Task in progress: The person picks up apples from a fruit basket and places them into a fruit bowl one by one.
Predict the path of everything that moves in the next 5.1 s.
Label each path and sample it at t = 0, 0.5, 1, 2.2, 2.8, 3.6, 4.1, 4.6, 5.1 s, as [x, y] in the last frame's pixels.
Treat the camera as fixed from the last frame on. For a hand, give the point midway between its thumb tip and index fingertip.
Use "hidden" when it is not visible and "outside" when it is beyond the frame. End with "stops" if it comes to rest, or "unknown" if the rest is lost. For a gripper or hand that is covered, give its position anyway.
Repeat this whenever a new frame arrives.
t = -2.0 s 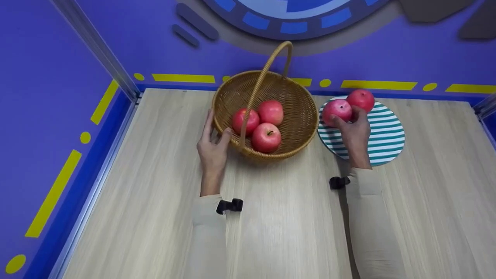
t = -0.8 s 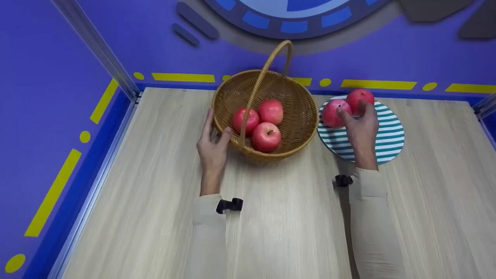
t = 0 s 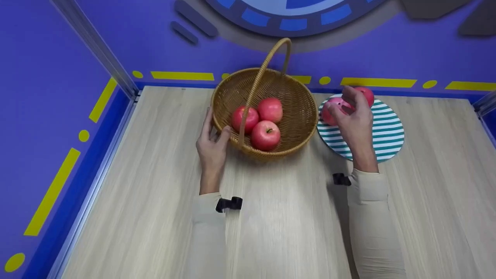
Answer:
right hand: [337, 99] [320, 103] [306, 107] [281, 120] [277, 123] [274, 136] [270, 137] [269, 139] [267, 134]

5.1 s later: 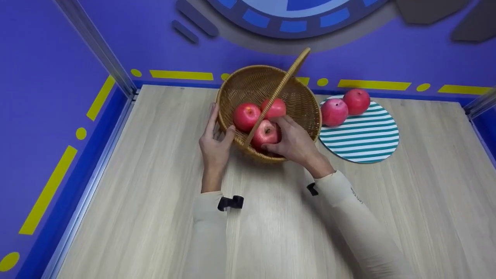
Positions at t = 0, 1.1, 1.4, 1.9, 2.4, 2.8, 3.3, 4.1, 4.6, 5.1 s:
light red apple with stem: [266, 135] [275, 120] [277, 118] [281, 113] [288, 110] [298, 106] [311, 102] [336, 98] [354, 97] [368, 99]
right hand: [267, 134] [279, 121] [281, 119] [287, 115] [294, 112] [303, 109] [316, 105] [342, 100] [360, 100] [373, 102]

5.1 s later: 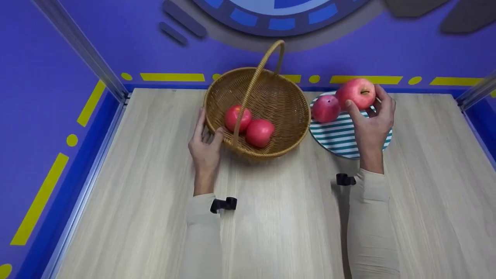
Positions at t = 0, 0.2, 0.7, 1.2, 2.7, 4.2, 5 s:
light red apple with stem: [358, 95] [361, 96] [372, 98] [383, 102] [383, 116] stops
right hand: [364, 98] [366, 98] [376, 100] [386, 104] [387, 116] [402, 106] [387, 98]

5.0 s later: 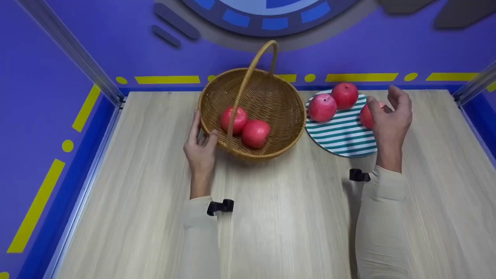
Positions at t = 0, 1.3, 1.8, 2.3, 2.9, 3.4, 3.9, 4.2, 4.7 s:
right hand: [382, 95] [362, 95] [352, 97] [349, 97] [335, 98] [314, 98] [296, 103] [288, 109] [277, 117]

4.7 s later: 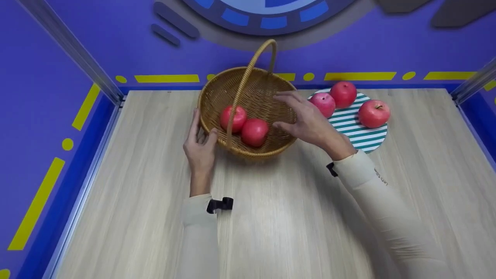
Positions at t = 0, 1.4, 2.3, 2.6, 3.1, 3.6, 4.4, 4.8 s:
red apple: [254, 132] [254, 132] [254, 133] [255, 132] [255, 127] [264, 115] [307, 100] [328, 101]
right hand: [276, 115] [258, 131] [255, 131] [255, 131] [254, 126] [267, 115] [315, 102] [336, 101]

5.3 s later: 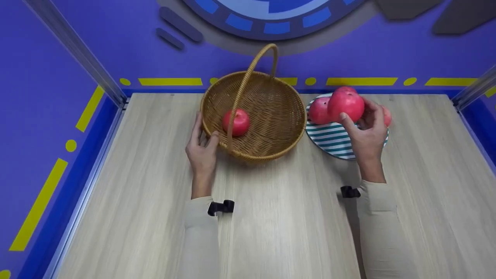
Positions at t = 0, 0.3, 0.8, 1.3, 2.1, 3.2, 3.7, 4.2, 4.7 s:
red apple: [346, 107] [361, 109] [362, 113] [359, 118] [352, 125] [347, 127] [346, 125] stops
right hand: [354, 109] [369, 110] [372, 112] [365, 117] [358, 124] [352, 130] [351, 128] [355, 126] [357, 127]

